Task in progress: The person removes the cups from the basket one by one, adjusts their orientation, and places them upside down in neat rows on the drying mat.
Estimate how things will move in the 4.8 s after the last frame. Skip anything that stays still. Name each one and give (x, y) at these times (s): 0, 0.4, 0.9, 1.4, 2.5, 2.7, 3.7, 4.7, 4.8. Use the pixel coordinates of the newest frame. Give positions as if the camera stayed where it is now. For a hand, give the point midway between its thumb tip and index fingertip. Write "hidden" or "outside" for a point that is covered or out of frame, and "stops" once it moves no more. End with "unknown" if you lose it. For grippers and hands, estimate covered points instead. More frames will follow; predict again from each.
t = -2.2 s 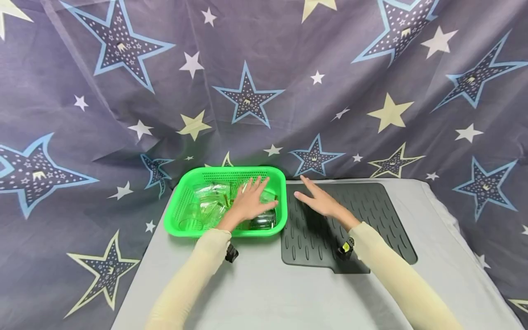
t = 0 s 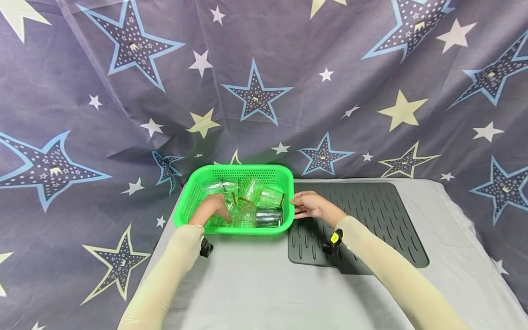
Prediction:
green tinted glass cup: (222, 214) (223, 211) (230, 202) (242, 193) (272, 164) (278, 162) (291, 168) (301, 166) (303, 166)
left hand: (221, 212) (222, 213) (227, 206) (233, 197) (260, 166) (266, 162) (280, 165) (290, 168) (289, 166)
right hand: (283, 200) (283, 200) (283, 200) (283, 201) (283, 200) (283, 200) (291, 147) (291, 164) (292, 162)

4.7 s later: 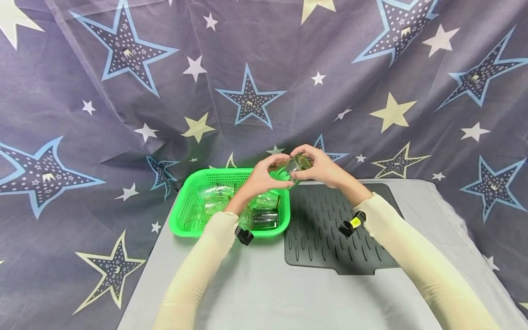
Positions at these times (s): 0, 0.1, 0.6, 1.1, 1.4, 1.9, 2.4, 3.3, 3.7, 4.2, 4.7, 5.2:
green tinted glass cup: (295, 168) (296, 167) (317, 154) (337, 151) (344, 151) (355, 161) (367, 168) (369, 183) (370, 185) (369, 185) stops
wide amber glass cup: (248, 194) (248, 194) (248, 194) (248, 194) (248, 194) (248, 194) (248, 194) (250, 194) (250, 195) (249, 191) (246, 180) (256, 166)
left hand: (284, 170) (283, 169) (267, 174) (253, 181) (246, 178) (245, 182) (248, 185) (247, 189) (246, 190) (248, 184) (243, 172) (248, 157)
right hand: (285, 166) (286, 165) (308, 151) (331, 148) (339, 149) (350, 161) (357, 170) (361, 185) (363, 189) stops

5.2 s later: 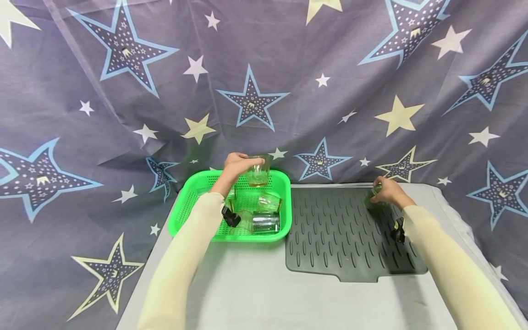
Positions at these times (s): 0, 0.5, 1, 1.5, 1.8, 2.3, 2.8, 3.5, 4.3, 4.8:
wide amber glass cup: (258, 171) (272, 156) (283, 148) (289, 142) (294, 142) (300, 141) (302, 139) (304, 136) (316, 144) (330, 156)
left hand: (250, 160) (256, 146) (263, 141) (268, 137) (272, 138) (277, 137) (280, 136) (280, 137) (268, 156) (264, 167)
right hand: (365, 193) (364, 183) (350, 148) (323, 131) (311, 135) (300, 141) (299, 142) (302, 139) (315, 143) (326, 154)

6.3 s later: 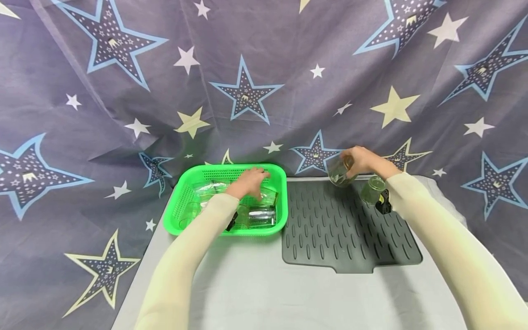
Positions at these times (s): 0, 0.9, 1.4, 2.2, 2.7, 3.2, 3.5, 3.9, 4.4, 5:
wide amber glass cup: (341, 171) (342, 186) stops
slim amber glass cup: (266, 196) (265, 195) (265, 195) (266, 196) (265, 193) (263, 185) (263, 180) (268, 171) (275, 169) (275, 165)
left hand: (260, 188) (260, 193) (259, 195) (259, 195) (259, 192) (258, 186) (258, 182) (262, 174) (267, 170) (269, 166)
right hand: (337, 166) (336, 182) (331, 183) stops

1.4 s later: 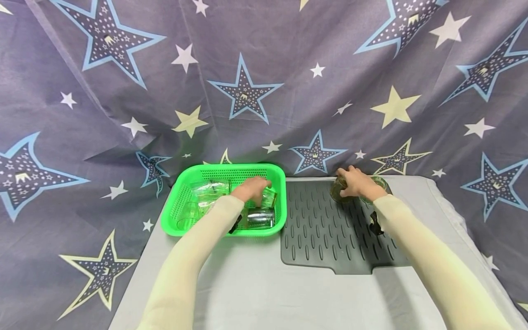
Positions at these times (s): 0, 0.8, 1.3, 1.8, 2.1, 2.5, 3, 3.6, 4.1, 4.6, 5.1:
slim amber glass cup: (264, 195) (265, 196) (264, 194) (262, 185) (262, 180) (267, 171) (274, 169) (275, 165) (279, 157) (289, 152) (297, 149)
left hand: (258, 195) (257, 195) (258, 193) (257, 187) (257, 182) (261, 174) (266, 170) (268, 166) (272, 159) (282, 153) (289, 151)
right hand: (330, 184) (331, 180) (330, 181) (331, 181) (331, 180) (331, 180) (328, 183) (328, 182) (317, 159) (297, 141) (293, 142)

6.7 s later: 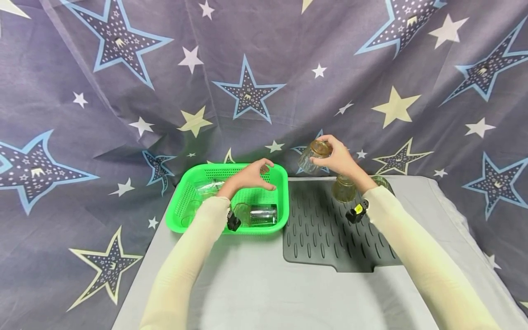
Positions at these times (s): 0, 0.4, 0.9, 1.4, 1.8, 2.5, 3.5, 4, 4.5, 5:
slim amber glass cup: (314, 156) (315, 163) (314, 174) (311, 184) (311, 185) stops
left hand: (268, 177) (267, 185) (266, 192) (264, 197) (263, 199) (260, 206) stops
right hand: (307, 151) (307, 158) (306, 167) (303, 177) (303, 179) (302, 182) stops

